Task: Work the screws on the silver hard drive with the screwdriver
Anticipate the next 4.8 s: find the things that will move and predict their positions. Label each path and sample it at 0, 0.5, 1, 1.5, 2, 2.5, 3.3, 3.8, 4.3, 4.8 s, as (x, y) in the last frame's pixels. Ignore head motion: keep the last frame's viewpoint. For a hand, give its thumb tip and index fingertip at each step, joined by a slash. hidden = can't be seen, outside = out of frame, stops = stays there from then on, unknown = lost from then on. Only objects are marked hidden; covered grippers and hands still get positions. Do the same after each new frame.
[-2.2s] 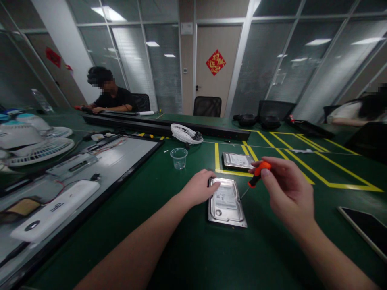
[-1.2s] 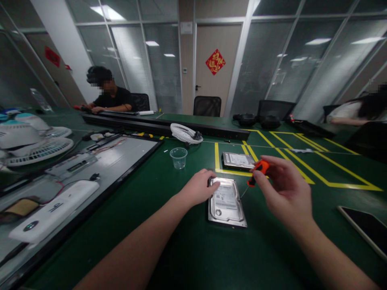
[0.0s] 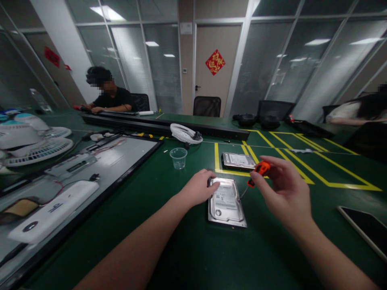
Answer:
right hand: (251, 175)/(259, 158) (255, 175)/(257, 159) (254, 176)/(257, 158) (251, 175)/(259, 159) (263, 169)/(259, 157) (258, 171)/(260, 159) stops

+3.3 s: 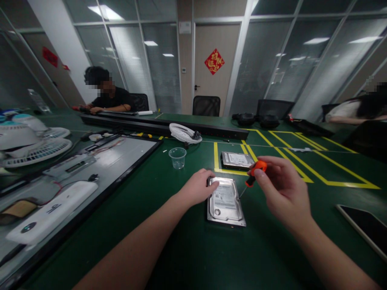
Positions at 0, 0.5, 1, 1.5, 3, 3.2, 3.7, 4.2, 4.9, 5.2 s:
right hand: (255, 172)/(257, 160) (255, 171)/(258, 160) (255, 172)/(258, 160) (255, 172)/(257, 160) (255, 171)/(257, 160) (254, 171)/(256, 159) (254, 171)/(257, 159) (252, 172)/(257, 160) (264, 167)/(257, 156) (262, 168)/(258, 157)

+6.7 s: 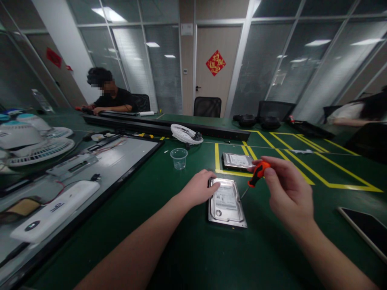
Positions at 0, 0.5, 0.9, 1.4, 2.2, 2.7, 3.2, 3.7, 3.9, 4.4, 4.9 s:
right hand: (265, 170)/(261, 159) (268, 169)/(260, 158) (260, 171)/(260, 159) (269, 169)/(260, 158) (269, 169)/(260, 158) (260, 171)/(260, 159) (265, 170)/(261, 159) (257, 172)/(261, 160) (263, 171)/(260, 159) (260, 171)/(261, 159) (265, 171)/(262, 160)

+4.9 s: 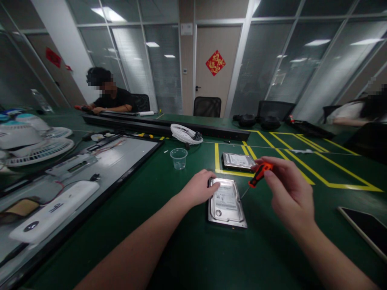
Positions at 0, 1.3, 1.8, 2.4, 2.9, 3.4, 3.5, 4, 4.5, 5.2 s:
right hand: (265, 171)/(262, 159) (263, 171)/(262, 160) (257, 173)/(260, 160) (254, 174)/(258, 158) (270, 170)/(260, 157) (259, 171)/(260, 159) (265, 170)/(259, 158) (259, 171)/(259, 159) (264, 171)/(261, 159) (266, 170)/(261, 158)

